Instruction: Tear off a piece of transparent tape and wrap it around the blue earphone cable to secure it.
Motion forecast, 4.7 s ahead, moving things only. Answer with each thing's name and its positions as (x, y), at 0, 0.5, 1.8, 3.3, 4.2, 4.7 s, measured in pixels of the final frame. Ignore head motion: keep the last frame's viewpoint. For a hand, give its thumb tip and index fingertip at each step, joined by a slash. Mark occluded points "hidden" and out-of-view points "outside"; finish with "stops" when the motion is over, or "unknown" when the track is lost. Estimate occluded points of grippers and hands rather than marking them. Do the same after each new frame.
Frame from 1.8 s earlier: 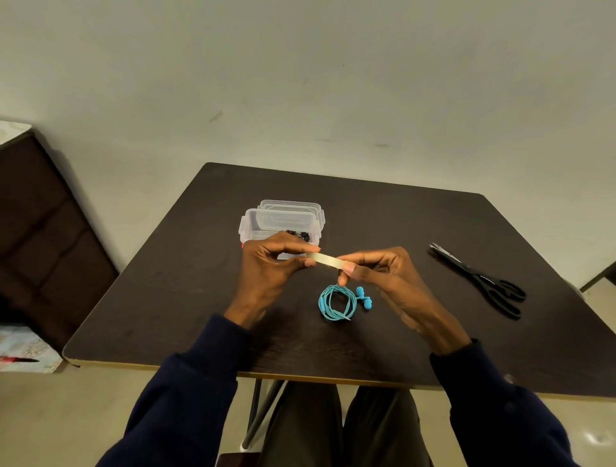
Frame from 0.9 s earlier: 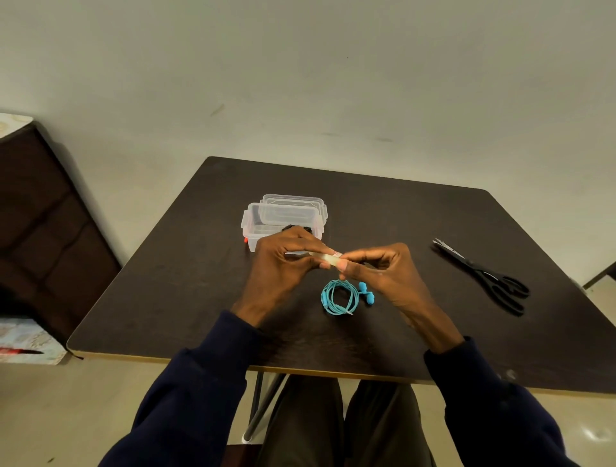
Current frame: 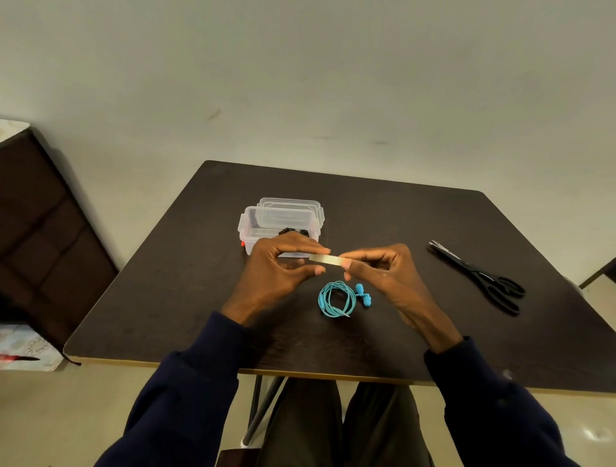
left hand: (324, 266)/(326, 246) (318, 262)/(315, 246) (319, 259)/(316, 243) (313, 260)/(311, 240) (318, 259)/(315, 243) (314, 258)/(310, 242)
right hand: (345, 264)/(339, 256) (339, 264)/(329, 259) (342, 263)/(326, 254) (345, 265)/(332, 257) stops

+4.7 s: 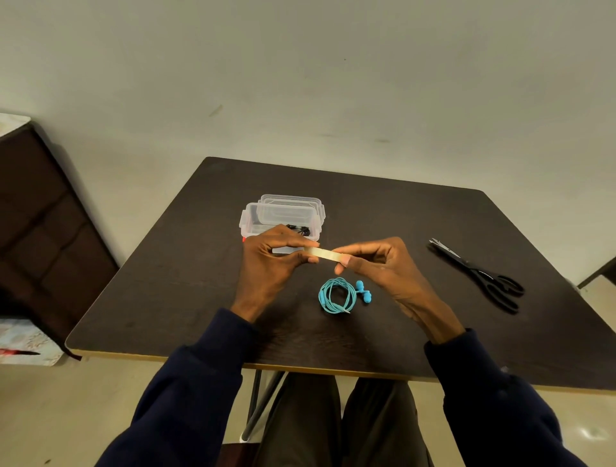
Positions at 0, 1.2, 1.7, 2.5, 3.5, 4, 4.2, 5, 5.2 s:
left hand: (316, 254)/(312, 238) (320, 256)/(318, 242) (312, 253)/(308, 235) (318, 254)/(317, 242) (312, 254)/(306, 237) (328, 258)/(328, 246) (327, 256)/(327, 247) (315, 253)/(315, 237) (313, 253)/(311, 233)

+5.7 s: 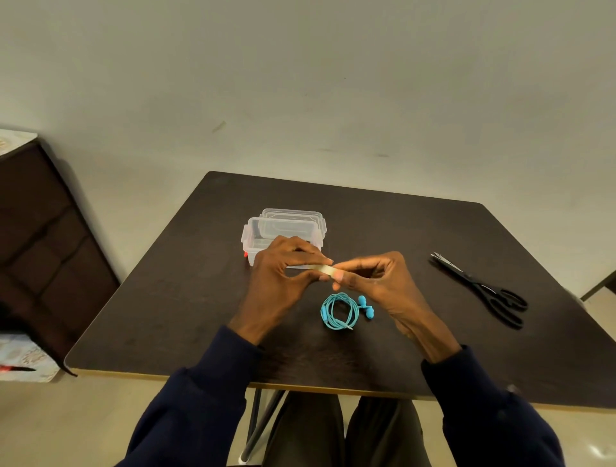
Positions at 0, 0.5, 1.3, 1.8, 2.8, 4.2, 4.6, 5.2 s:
left hand: (326, 271)/(326, 255) (318, 270)/(317, 255) (310, 268)/(312, 253) (324, 271)/(325, 259) (310, 267)/(306, 252) (317, 270)/(315, 255) (319, 271)/(319, 251) (316, 271)/(315, 257)

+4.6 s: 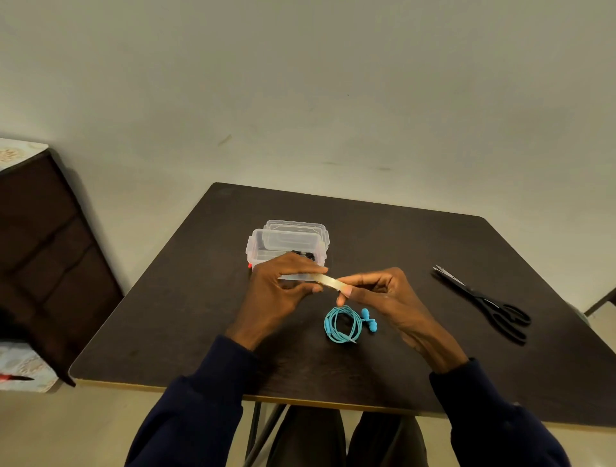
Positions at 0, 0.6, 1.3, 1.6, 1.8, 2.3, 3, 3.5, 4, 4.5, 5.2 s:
left hand: (323, 284)/(324, 263) (320, 283)/(319, 270) (314, 282)/(311, 266) (326, 287)/(327, 268) (330, 287)/(331, 275) (318, 281)/(317, 269) (317, 282)/(314, 267) (326, 284)/(324, 269) (320, 280)/(318, 267) (312, 280)/(309, 265) (321, 288)/(325, 277)

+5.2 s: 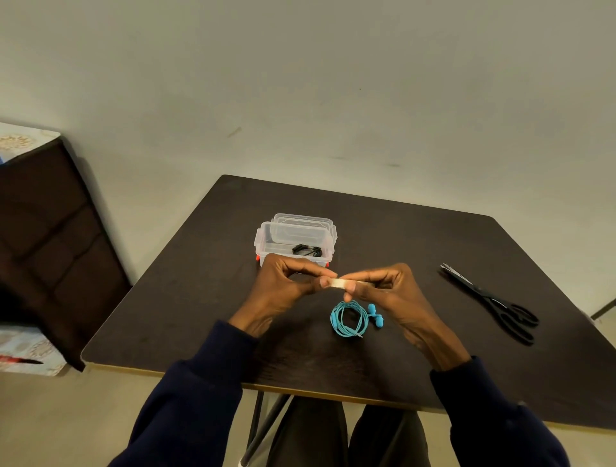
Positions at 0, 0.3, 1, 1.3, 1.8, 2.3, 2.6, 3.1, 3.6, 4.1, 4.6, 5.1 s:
left hand: (331, 281)/(334, 271) (325, 282)/(330, 269) (325, 279)/(327, 268) (325, 277)/(328, 264) (325, 274)/(322, 258) (320, 271)/(321, 259) (325, 273)/(323, 256) (328, 285)/(330, 274) (324, 280)/(330, 270) (323, 276)/(323, 261) (337, 278)/(339, 262) (324, 274)/(321, 259)
right hand: (349, 286)/(341, 277) (350, 282)/(339, 275) (351, 282)/(340, 278) (356, 280)/(348, 273) (356, 277)/(344, 271) (364, 274)/(349, 268) (361, 274)/(350, 270) (352, 283)/(343, 276) (357, 278)/(345, 272) (354, 276)/(340, 265) (347, 278)/(338, 270) (352, 275)/(339, 268)

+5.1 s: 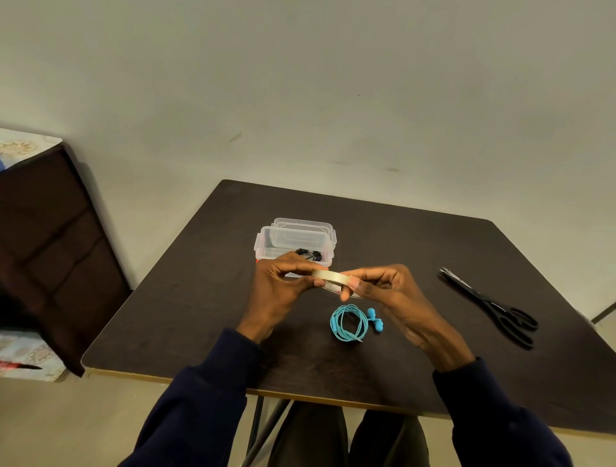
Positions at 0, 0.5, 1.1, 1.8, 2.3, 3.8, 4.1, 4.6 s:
roll of transparent tape: (333, 280) (335, 280) (335, 282) (334, 279) (335, 280) (339, 280) (339, 283) (349, 294)
left hand: (324, 278)/(320, 263) (320, 278)/(321, 265) (333, 280)/(334, 266) (323, 274)/(322, 261) (320, 275)/(318, 261) (320, 270)/(321, 260) (316, 268)/(320, 262) (333, 282)/(338, 265)
right hand: (351, 279)/(338, 273) (356, 281)/(340, 273) (347, 284)/(340, 279) (350, 280)/(339, 276) (352, 279)/(339, 273) (362, 278)/(349, 275) (360, 281)/(341, 273) (355, 283)/(346, 288)

